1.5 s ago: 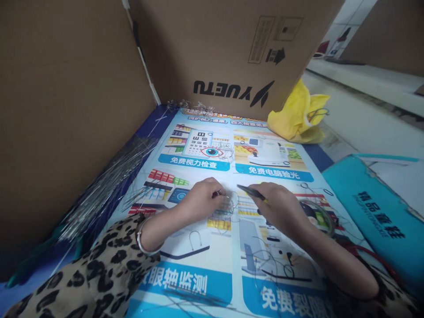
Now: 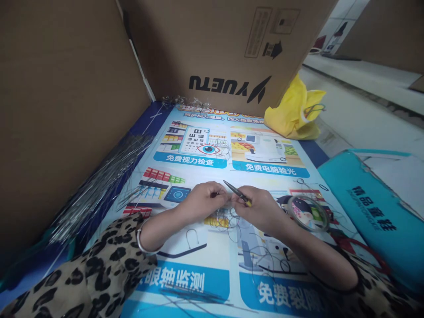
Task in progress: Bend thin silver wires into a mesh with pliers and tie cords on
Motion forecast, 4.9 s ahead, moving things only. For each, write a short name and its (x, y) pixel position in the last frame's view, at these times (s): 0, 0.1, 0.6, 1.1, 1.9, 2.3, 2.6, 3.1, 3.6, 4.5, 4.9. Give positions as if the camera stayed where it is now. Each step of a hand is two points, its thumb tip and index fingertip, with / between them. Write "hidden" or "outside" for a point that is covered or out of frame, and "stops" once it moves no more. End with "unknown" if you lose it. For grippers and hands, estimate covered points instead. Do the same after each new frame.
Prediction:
yellow-handled pliers: (238, 193) (239, 193) (239, 193) (239, 196) (237, 198) (238, 195) (239, 195) (241, 193) (241, 192) (266, 195) (254, 198)
left hand: (229, 196)/(228, 201) (229, 197)/(227, 202) (225, 199)/(226, 206) (225, 200)/(227, 205) (218, 199)/(226, 206) (222, 199)/(229, 205) (223, 197)/(227, 205) stops
right hand: (237, 202)/(239, 207) (237, 202)/(238, 207) (237, 201)/(237, 207) (236, 202)/(237, 205) (234, 202)/(241, 208) (234, 201)/(236, 206) (234, 202)/(237, 207) (236, 201)/(235, 204) (235, 200)/(237, 204) (256, 203)/(260, 199) (271, 199)/(264, 197)

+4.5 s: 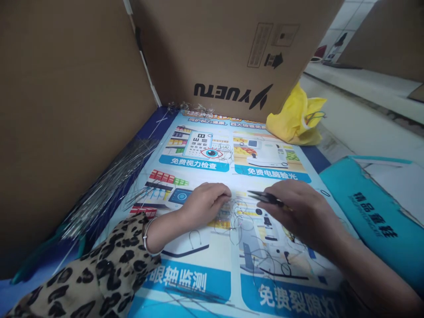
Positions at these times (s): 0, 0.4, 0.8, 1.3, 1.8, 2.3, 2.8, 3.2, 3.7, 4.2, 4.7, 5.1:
yellow-handled pliers: (266, 198) (255, 201) (255, 206) (256, 205) (251, 203) (251, 200) (243, 206) (240, 208) (238, 209) (240, 216) (242, 218) (245, 209)
silver wire mesh piece: (230, 208) (232, 210) (230, 215) (231, 207) (233, 213) (233, 214) (226, 213) (225, 213) (223, 213) (223, 221) (226, 222) (226, 212)
left hand: (227, 197)/(230, 200) (227, 198)/(231, 202) (228, 204)/(233, 205) (223, 198)/(229, 200) (227, 202)/(230, 206) (229, 200)/(230, 206) (225, 199)/(225, 203) (222, 200)/(224, 199) (222, 202)/(223, 200) (224, 208)/(229, 209) (226, 210)/(228, 204) (225, 212)/(229, 203)
right hand: (257, 205)/(261, 202) (271, 202)/(265, 200) (262, 206)/(264, 211) (245, 213)/(247, 205) (244, 206)/(246, 213) (242, 204)/(241, 205) (244, 212)/(250, 205) (244, 215)/(248, 208) (242, 216)/(246, 208) (241, 224)/(250, 221) (242, 223)/(249, 223) (244, 215)/(250, 217)

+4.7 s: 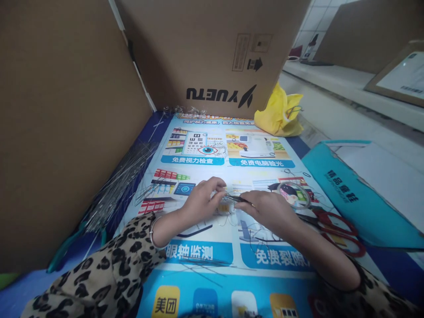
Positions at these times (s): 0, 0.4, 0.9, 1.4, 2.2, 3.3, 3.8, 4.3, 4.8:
yellow-handled pliers: (238, 200) (240, 193) (238, 198) (244, 197) (245, 200) (242, 210) (242, 202) stops
silver wire mesh piece: (225, 203) (224, 196) (224, 199) (225, 201) (229, 207) (227, 220) (228, 208) (228, 206) (228, 205)
left hand: (224, 193)/(225, 188) (224, 195)/(226, 187) (220, 195)/(223, 194) (221, 195)/(223, 195) (226, 204)/(231, 205) (226, 216)/(230, 219) (225, 203)/(228, 204) (224, 201)/(226, 202) (223, 200)/(226, 201)
right hand: (238, 203)/(244, 204) (239, 196)/(245, 199) (238, 200)/(244, 203) (243, 200)/(245, 199) (245, 206)/(244, 198) (245, 215)/(240, 205) (241, 208)/(240, 200) stops

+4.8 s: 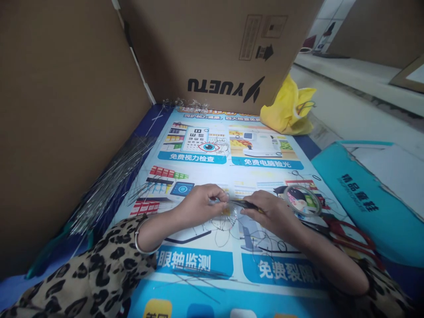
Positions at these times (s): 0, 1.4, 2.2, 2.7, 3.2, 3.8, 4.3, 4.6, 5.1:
right hand: (242, 211)/(243, 206) (243, 213)/(247, 211) (243, 211)/(246, 215) (243, 209)/(245, 210) (242, 213)/(242, 207) (240, 215)/(241, 208) (239, 215)/(239, 212) (241, 217)/(238, 213) (242, 215)/(242, 207)

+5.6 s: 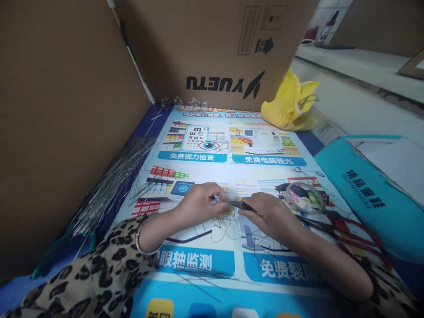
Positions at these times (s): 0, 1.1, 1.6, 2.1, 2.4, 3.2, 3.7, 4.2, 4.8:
yellow-handled pliers: (242, 205) (228, 170) (226, 169) (243, 158) (242, 158) (235, 167) (247, 153) (237, 162) (244, 167)
silver wire mesh piece: (227, 208) (218, 179) (217, 176) (224, 167) (225, 168) (219, 168) (211, 163) (201, 157) (203, 159)
left hand: (225, 204)/(227, 203) (218, 165)/(219, 169) (221, 167)/(219, 172) (215, 165)/(221, 154) (224, 188)/(222, 152) (228, 180)/(223, 156) (221, 171)/(212, 151) (212, 161)/(200, 147) (214, 164)/(202, 148)
right hand: (242, 211)/(243, 207) (221, 176)/(226, 180) (223, 176)/(226, 179) (234, 162)/(235, 167) (233, 161)/(234, 165) (229, 173)/(225, 167) (241, 160)/(238, 156) (240, 165)/(234, 164) (242, 172)/(240, 169)

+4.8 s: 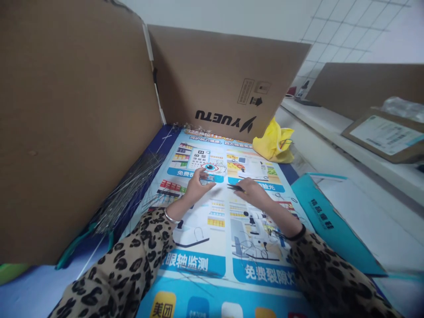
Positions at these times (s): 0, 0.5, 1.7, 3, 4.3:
yellow-handled pliers: (237, 188) (234, 197) stops
silver wire mesh piece: (207, 179) (204, 176) (211, 185) (213, 197) (213, 197)
left hand: (215, 183)/(206, 169) (211, 181)/(202, 167) (213, 193)/(209, 173) (199, 205)/(208, 187) (199, 210)/(207, 193)
right hand: (236, 193)/(234, 190) (233, 183)/(229, 173) (222, 183)/(218, 178) (253, 184)/(252, 187) (251, 253)/(250, 259)

